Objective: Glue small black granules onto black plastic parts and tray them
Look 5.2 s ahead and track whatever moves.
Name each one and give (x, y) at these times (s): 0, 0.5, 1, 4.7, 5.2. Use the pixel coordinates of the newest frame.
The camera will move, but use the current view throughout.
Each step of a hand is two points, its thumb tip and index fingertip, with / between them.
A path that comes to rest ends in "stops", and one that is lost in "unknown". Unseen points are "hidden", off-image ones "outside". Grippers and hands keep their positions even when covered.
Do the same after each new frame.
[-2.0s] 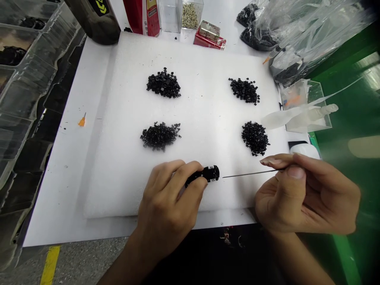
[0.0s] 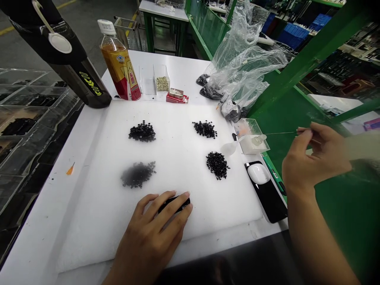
thin metal needle tool: (286, 133) (269, 136) stops
left hand: (180, 214)/(195, 206) (176, 214)/(188, 196) (175, 211)/(182, 195) unknown
right hand: (307, 133)/(312, 124) (234, 190)/(231, 179) (196, 221)/(189, 206) unknown

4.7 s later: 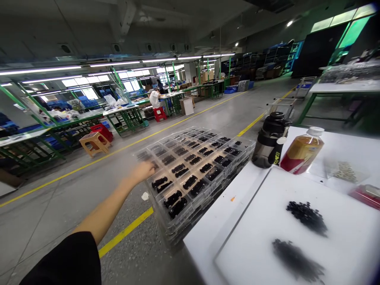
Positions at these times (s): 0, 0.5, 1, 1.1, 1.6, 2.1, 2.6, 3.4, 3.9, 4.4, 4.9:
black plastic chassis part: hidden (267, 281) outside outside outside outside outside outside outside stops
left hand: (162, 163)/(161, 159) outside/(249, 240) outside outside outside outside outside outside outside outside outside

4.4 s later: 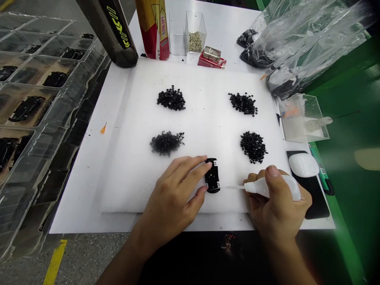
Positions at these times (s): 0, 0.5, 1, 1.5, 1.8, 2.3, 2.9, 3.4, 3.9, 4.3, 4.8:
small white glue bottle: (274, 188) (277, 188) (293, 139) (268, 141) stops
small black granule: hidden hidden hidden hidden (254, 163) (224, 196) (212, 197) (222, 197) (217, 192) stops
left hand: (202, 185)/(215, 165) (202, 184)/(214, 165) (202, 182)/(215, 165) (201, 183)/(217, 167) (202, 182)/(215, 166) (225, 201)/(238, 201) (215, 196)/(223, 204) (196, 191)/(214, 178) (194, 185)/(213, 168) stops
right hand: (264, 167)/(268, 192) (272, 168)/(279, 198) (280, 139)/(288, 132) (261, 167)/(259, 165) (258, 165)/(257, 166) (230, 206)/(225, 201) (232, 220)/(213, 204) (232, 204)/(225, 200) (228, 199)/(220, 192) stops

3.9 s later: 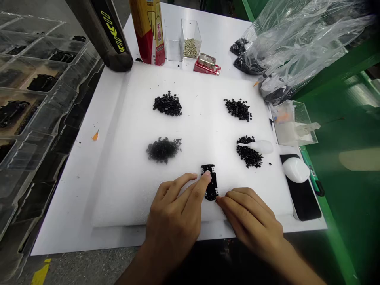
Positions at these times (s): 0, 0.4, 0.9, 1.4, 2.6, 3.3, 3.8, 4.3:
small black granule: hidden hidden hidden hidden hidden (217, 238) (222, 246) (217, 213)
left hand: (192, 193)/(212, 175) (195, 192)/(211, 175) (194, 195)/(211, 178) (189, 196)/(207, 182) (179, 211)/(188, 206) (216, 237)/(229, 244) (221, 243)/(232, 260) (197, 205)/(211, 198)
right hand: (227, 205)/(219, 200) (226, 207)/(218, 198) (225, 207)/(220, 200) (227, 207)/(222, 201) (174, 163)/(171, 168) (227, 249)/(216, 236) (241, 268)/(224, 252) (224, 223)/(216, 220)

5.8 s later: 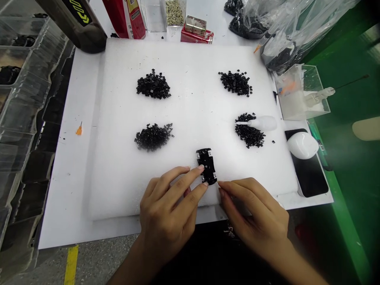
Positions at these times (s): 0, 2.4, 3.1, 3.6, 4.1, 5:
thin metal needle tool: (346, 85) (251, 176) (236, 175) (233, 174) outside (350, 79)
right hand: (226, 193)/(219, 184) (262, 160)/(279, 142) (245, 170)/(256, 156) (238, 167)/(238, 154) outside (244, 93)/(238, 95)

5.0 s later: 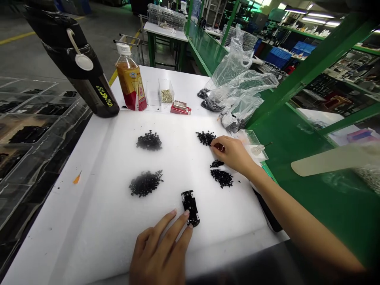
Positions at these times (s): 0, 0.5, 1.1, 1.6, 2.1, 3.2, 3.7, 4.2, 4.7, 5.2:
small black granule: (210, 145) (217, 149) (216, 204) (216, 207) (201, 222) (199, 222) hidden hidden hidden hidden
small black granule: hidden hidden hidden hidden hidden hidden hidden (162, 148) (182, 180) (208, 209)
right hand: (214, 147)/(211, 148) (219, 154)/(219, 157) (224, 205)/(222, 208) (222, 210)/(220, 211) (207, 226)/(202, 225) (211, 229)/(199, 223) (178, 153)/(174, 154) (168, 151)/(164, 153) (186, 181)/(186, 184) (213, 212)/(211, 214)

